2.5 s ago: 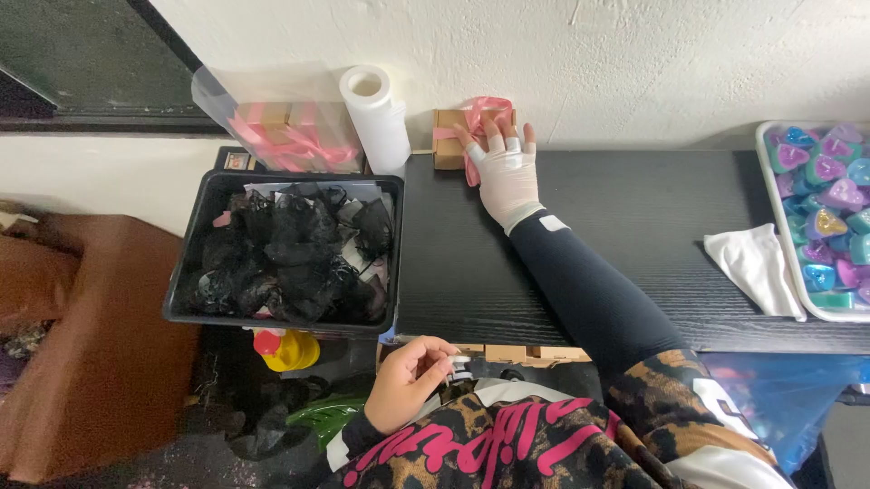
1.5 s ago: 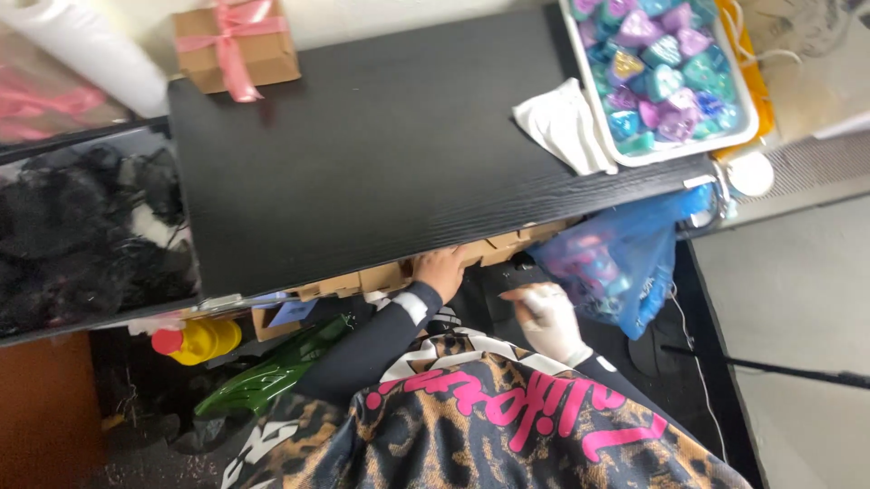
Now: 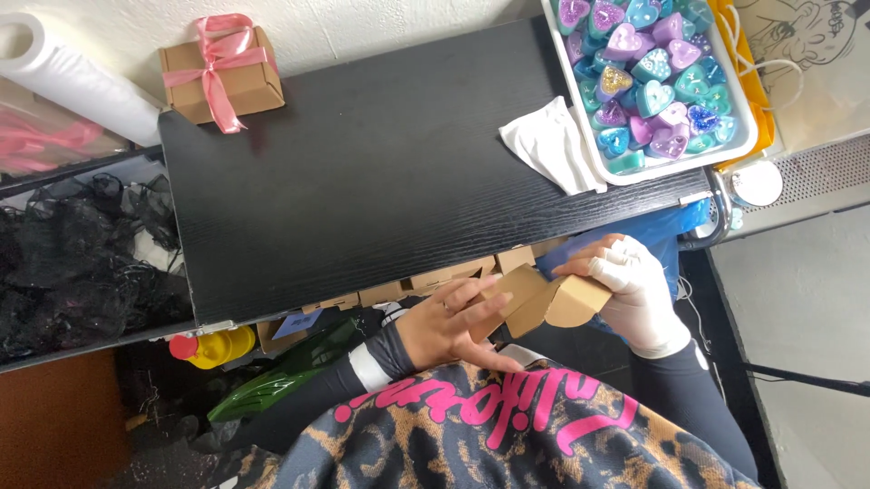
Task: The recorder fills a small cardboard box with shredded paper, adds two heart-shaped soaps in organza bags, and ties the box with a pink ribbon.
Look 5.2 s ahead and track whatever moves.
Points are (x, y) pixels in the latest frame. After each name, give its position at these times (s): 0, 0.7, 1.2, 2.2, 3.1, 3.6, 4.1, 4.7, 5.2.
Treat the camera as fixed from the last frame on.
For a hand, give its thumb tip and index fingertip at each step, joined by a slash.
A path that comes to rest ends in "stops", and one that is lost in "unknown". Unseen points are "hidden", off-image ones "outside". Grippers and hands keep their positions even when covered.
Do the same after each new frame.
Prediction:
small open cardboard box: (541, 302) (418, 202) (435, 182) stops
bunch of black, white and blue shredded paper: hidden hidden hidden (579, 286) (591, 277) (593, 275) (599, 282) (558, 281) (535, 281)
blue plastic bag: (639, 244) (639, 244) (645, 282) (610, 268) (613, 264) (616, 264) (619, 261) (629, 260) (632, 259)
left hand: (505, 359)/(526, 363) (417, 276)/(370, 205) (460, 313)/(441, 297) (515, 286)/(519, 263) (511, 279)/(515, 248) (507, 279)/(520, 252) (514, 278)/(522, 252) (528, 300)/(526, 273) (522, 291)/(516, 277)
right hand: (574, 290)/(560, 270) (608, 252)/(678, 252) (592, 279)/(595, 281) (574, 298)/(615, 272) (588, 288)/(594, 264) (618, 274)/(615, 262) (613, 275)/(601, 257) (574, 269)/(561, 260) (545, 278)/(555, 257)

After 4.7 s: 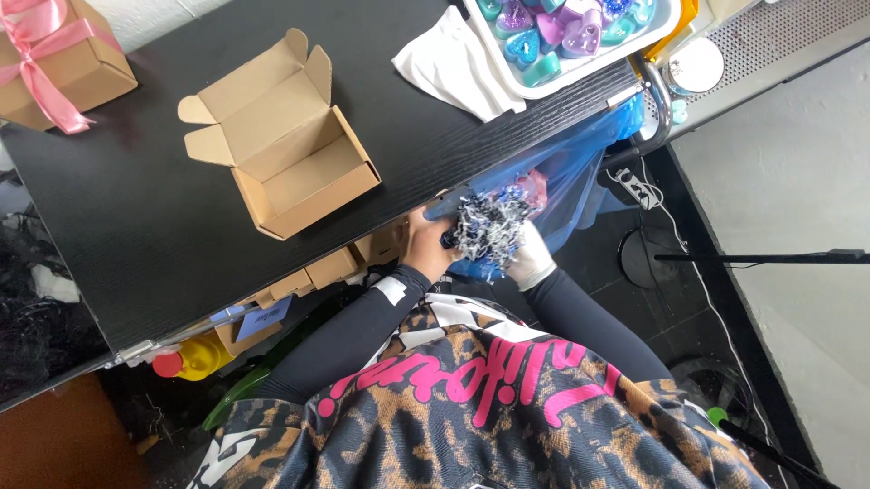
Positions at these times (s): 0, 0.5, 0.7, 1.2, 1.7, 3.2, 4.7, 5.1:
bunch of black, white and blue shredded paper: (491, 225) (471, 230) (499, 211) (594, 178) (491, 222) (661, 188) (548, 220) (536, 219)
left hand: (465, 251)/(459, 223) (458, 243)/(449, 229) (454, 240)/(447, 230) (462, 245)/(449, 220) (450, 243)/(450, 231) (442, 244)/(448, 231) (467, 217)/(463, 209) (473, 200)/(485, 188)
right hand: (505, 210)/(491, 202) (480, 224)/(488, 200) (514, 199)/(510, 181) (566, 183)/(572, 157) (506, 227)/(493, 209) (673, 175)/(649, 170) (530, 214)/(520, 197) (542, 202)/(527, 191)

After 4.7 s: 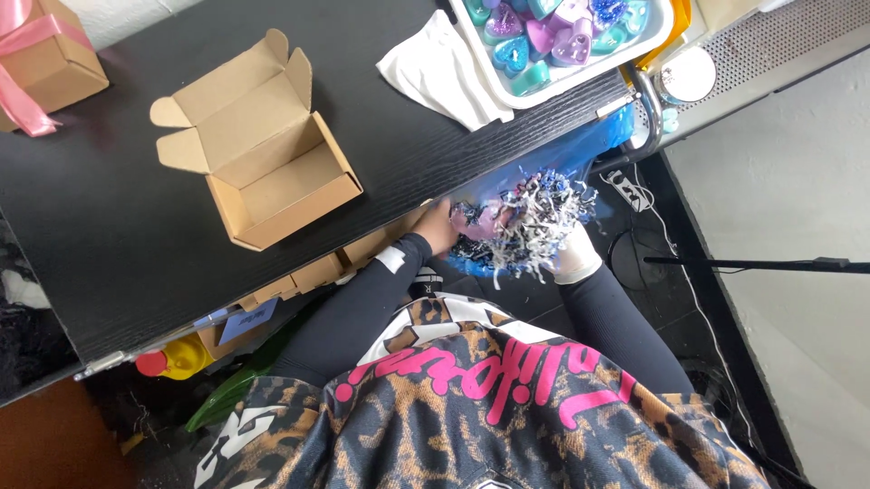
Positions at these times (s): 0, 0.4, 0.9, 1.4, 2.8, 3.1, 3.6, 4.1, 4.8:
bunch of black, white and blue shredded paper: (541, 221) (529, 220) (547, 211) (643, 202) (364, 252) (351, 236) (316, 252) (349, 256) (324, 261)
blue plastic bag: (537, 183) (543, 181) (545, 178) (533, 195) (537, 216) stops
left hand: (460, 217)/(456, 209) (467, 200)/(479, 188) (476, 218)/(473, 223) (466, 214)/(458, 218) (364, 253)/(363, 208) (352, 249)/(360, 214) (247, 267)/(300, 173) (326, 233)/(354, 220) (301, 210)/(341, 188)
right hand: (524, 216)/(513, 198) (536, 203)/(521, 191) (548, 201)/(530, 186) (629, 215)/(625, 192) (414, 282)/(397, 215) (366, 344)/(341, 299) (348, 277)/(328, 271) (350, 197)/(331, 172) (314, 256)/(267, 234)

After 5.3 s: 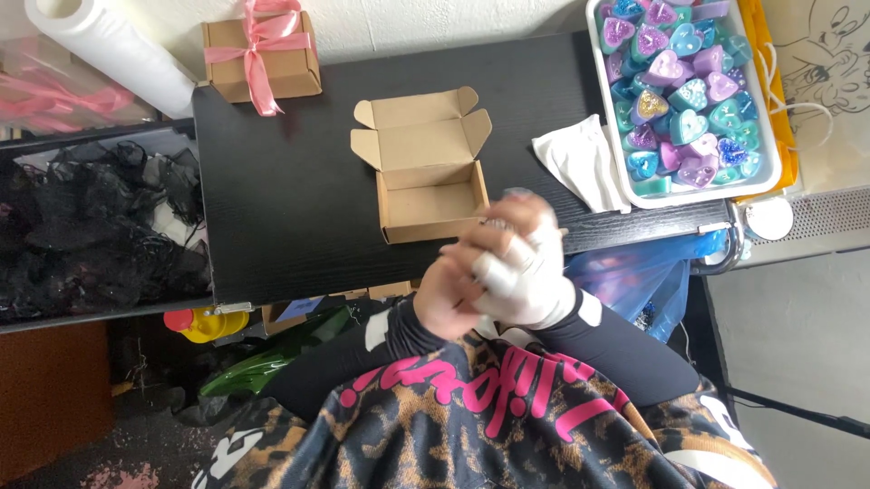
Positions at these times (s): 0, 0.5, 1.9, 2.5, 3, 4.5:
small open cardboard box: (426, 166) (426, 166) (438, 201) (443, 201) stops
bunch of black, white and blue shredded paper: (487, 255) (474, 262) (441, 240) (448, 239) (451, 241) (455, 239)
left hand: (476, 254)/(509, 236) (459, 258)/(472, 247) (436, 299)/(423, 260) (430, 308)/(425, 262) (442, 308)/(426, 268) (450, 291)/(437, 256)
right hand: (455, 281)/(445, 255) (439, 315)/(447, 283) (473, 304)/(468, 246) (483, 302)/(487, 241) (479, 319)/(473, 255) (478, 298)/(484, 249)

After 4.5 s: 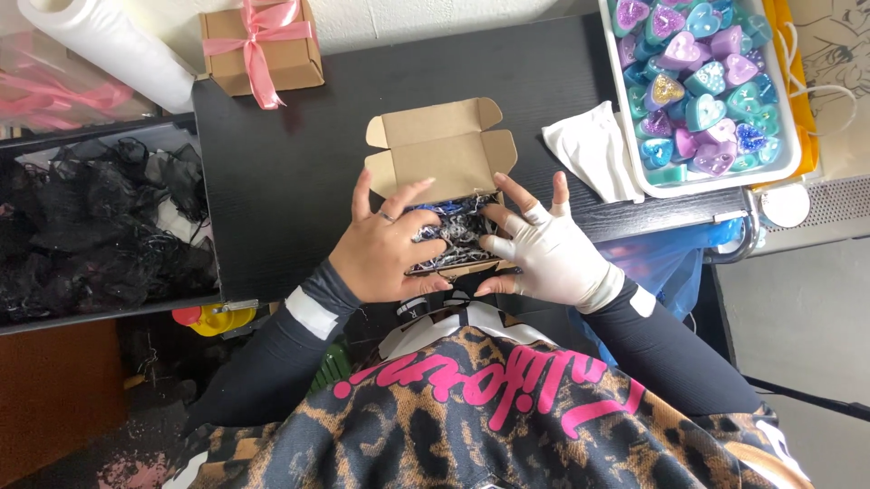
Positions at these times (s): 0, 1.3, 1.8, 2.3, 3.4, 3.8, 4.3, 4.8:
white cloth: (593, 151) (593, 151) (593, 151) (593, 151) (593, 151) (593, 151) (572, 184) (529, 271)
left hand: (450, 286)/(437, 250) (445, 283)/(417, 268) (439, 282)/(416, 265) (440, 284)/(418, 264) (439, 274)/(417, 263) (459, 280)/(455, 253) (476, 277)/(477, 252) (441, 276)/(428, 239)
right hand: (479, 293)/(485, 243) (447, 283)/(461, 231) (446, 258)/(461, 216) (439, 280)/(442, 221) (458, 275)/(465, 257) (567, 206)/(569, 184) (574, 207)/(570, 183) (517, 282)/(516, 220)

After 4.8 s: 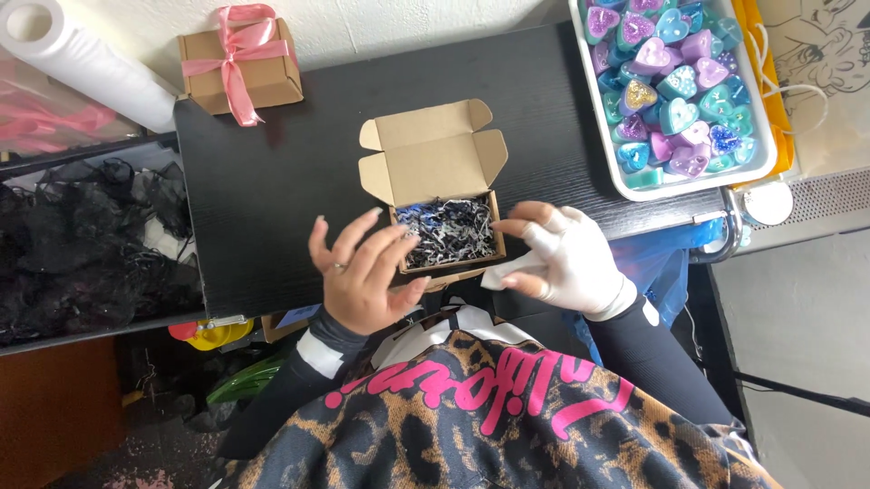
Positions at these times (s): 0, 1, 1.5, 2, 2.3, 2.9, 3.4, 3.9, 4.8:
small open cardboard box: (438, 187) (441, 184) (440, 183) (440, 186) (439, 188) (441, 156) stops
bunch of black, white and blue shredded paper: (447, 231) (445, 228) (441, 230) (443, 232) (443, 233) (454, 212) (447, 197) stops
white cloth: (514, 272) hidden hidden hidden hidden (567, 266) (694, 210) (705, 241) (522, 257)
purple heart-shaped soap: (689, 159) (689, 159) (689, 159) (689, 159) (689, 159) (689, 159) (701, 166) (717, 183) (463, 269)
left hand: (430, 279)/(416, 242) (421, 269)/(398, 225) (403, 256)/(390, 223) (408, 246)/(402, 223) (441, 257)/(401, 226) (466, 254)/(456, 221) (466, 249)/(451, 214) (468, 250)/(462, 232) (464, 294)/(437, 229)
right hand: (504, 283)/(502, 220) (468, 272)/(472, 230) (466, 271)/(469, 233) (465, 272)/(469, 235) (465, 273)/(468, 238) (559, 257)/(571, 246) (704, 172)/(732, 145) (727, 188)/(728, 173) (521, 245)/(514, 234)

